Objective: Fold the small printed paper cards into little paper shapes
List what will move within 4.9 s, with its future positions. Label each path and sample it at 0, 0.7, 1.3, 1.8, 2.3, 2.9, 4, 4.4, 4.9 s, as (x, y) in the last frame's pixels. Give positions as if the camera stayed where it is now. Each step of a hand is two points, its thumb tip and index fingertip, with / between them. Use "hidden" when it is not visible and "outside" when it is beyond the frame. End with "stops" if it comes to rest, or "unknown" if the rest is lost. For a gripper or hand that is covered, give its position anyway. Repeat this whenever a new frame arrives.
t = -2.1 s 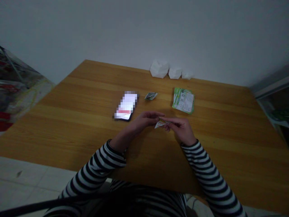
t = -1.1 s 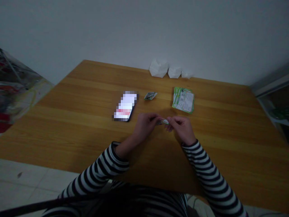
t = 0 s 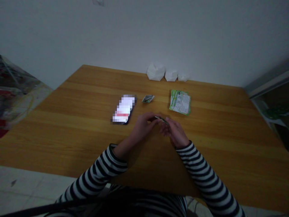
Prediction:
left hand: (160, 121)/(161, 117) (159, 116)/(163, 117) (163, 120)/(167, 116) (161, 119)/(163, 112) (164, 124)/(166, 111) (163, 125)/(166, 110) (162, 126)/(165, 113) (158, 123)/(162, 118) (159, 119)/(161, 111)
right hand: (165, 117)/(161, 124) (163, 120)/(160, 111) (165, 120)/(163, 110) (160, 123)/(154, 124) (163, 122)/(160, 128) (164, 121)/(160, 129) (162, 121)/(160, 127) (164, 123)/(161, 120) (166, 120)/(163, 113)

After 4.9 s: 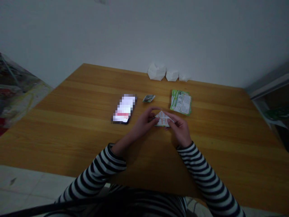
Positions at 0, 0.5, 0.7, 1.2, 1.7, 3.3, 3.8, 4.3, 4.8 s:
small white and green printed folded paper card: (162, 120) (164, 119) (164, 120) (162, 120) (160, 123) (163, 118) (161, 121) (162, 118) (164, 113)
left hand: (160, 119)/(161, 111) (163, 122)/(165, 113) (162, 119)/(163, 115) (162, 119)/(159, 113) (163, 123)/(155, 113) (159, 115)/(166, 116) (157, 116)/(159, 110) (164, 125)/(165, 118) (162, 117)/(163, 116)
right hand: (167, 120)/(164, 113) (165, 124)/(164, 113) (163, 124)/(162, 115) (167, 118)/(167, 114) (164, 121)/(162, 112) (161, 124)/(158, 120) (163, 126)/(162, 116) (167, 122)/(166, 120) (169, 117)/(169, 119)

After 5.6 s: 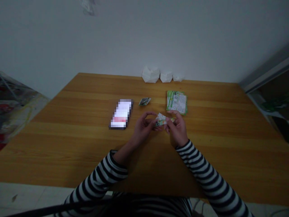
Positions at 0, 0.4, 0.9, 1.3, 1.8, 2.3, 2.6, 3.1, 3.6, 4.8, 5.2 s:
small white and green printed folded paper card: (162, 121) (166, 121) (162, 119) (162, 120) (161, 123) (155, 120) (160, 122) (162, 123) (160, 131) (161, 125) (155, 118)
left hand: (159, 121)/(157, 116) (161, 127)/(165, 125) (160, 127)/(163, 124) (157, 126)/(160, 118) (157, 125)/(160, 115) (154, 121)/(157, 116) (156, 123)/(160, 117) (159, 131)/(163, 125) (159, 136)/(158, 137) (161, 127)/(161, 116) (157, 119)/(155, 120)
right hand: (165, 118)/(167, 114) (161, 121)/(161, 117) (159, 124)/(156, 115) (160, 122)/(160, 110) (164, 124)/(160, 115) (160, 124)/(157, 123) (157, 124)/(160, 121) (163, 122)/(163, 121) (159, 133)/(158, 125) (159, 126)/(157, 119) (164, 119)/(162, 115)

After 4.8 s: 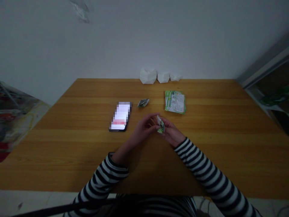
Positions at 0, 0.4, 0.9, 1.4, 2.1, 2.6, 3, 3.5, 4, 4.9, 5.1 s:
small white and green printed folded paper card: (161, 125) (154, 119) (154, 119) (155, 122) (155, 121) (154, 122) (154, 122) (158, 125) (156, 122) (157, 125) (159, 123)
left hand: (160, 127)/(160, 116) (156, 119)/(154, 121) (156, 123)/(155, 118) (157, 126)/(159, 123) (157, 126)/(157, 121) (158, 126)/(158, 122) (157, 124)/(156, 124) (159, 121)/(160, 129) (158, 128)/(160, 119) (157, 128)/(160, 125) (158, 128)/(160, 122)
right hand: (158, 126)/(156, 119) (163, 119)/(161, 115) (159, 123)/(159, 126) (158, 124)/(159, 127) (159, 125)/(160, 127) (159, 125)/(160, 127) (158, 126)/(159, 127) (158, 124)/(157, 115) (159, 127)/(157, 121) (160, 127)/(160, 126) (162, 121)/(163, 124)

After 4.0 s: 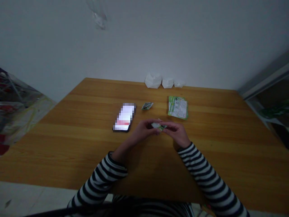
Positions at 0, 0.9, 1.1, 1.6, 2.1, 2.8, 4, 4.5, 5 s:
left hand: (161, 131)/(163, 123) (160, 131)/(163, 129) (161, 132)/(163, 126) (159, 123)/(158, 125) (159, 123)/(156, 125) (158, 122)/(154, 125) (159, 124)/(159, 125) (156, 121)/(157, 122) (160, 125)/(163, 128)
right hand: (162, 131)/(160, 125) (163, 130)/(162, 129) (165, 125)/(165, 128) (166, 127)/(166, 130) (166, 126)/(166, 129) (164, 127)/(165, 132) (162, 126)/(164, 128) (164, 125)/(165, 125) (164, 125)/(164, 128)

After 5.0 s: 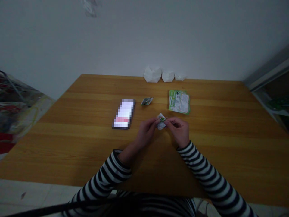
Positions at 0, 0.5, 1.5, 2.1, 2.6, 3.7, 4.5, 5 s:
small white and green printed folded paper card: (161, 121) (160, 123) (160, 125) (161, 121) (152, 125) (161, 120) stops
left hand: (161, 121)/(164, 123) (160, 119)/(160, 114) (159, 118)/(158, 130) (160, 118)/(160, 123) (154, 119)/(153, 115) (160, 120)/(160, 122) (159, 119)/(158, 118) (162, 122)/(163, 121)
right hand: (164, 121)/(165, 123) (164, 121)/(165, 126) (165, 121)/(169, 119) (161, 122)/(161, 124) (157, 129)/(154, 121) (165, 122)/(165, 125) (162, 120)/(165, 120) (162, 120)/(158, 117)

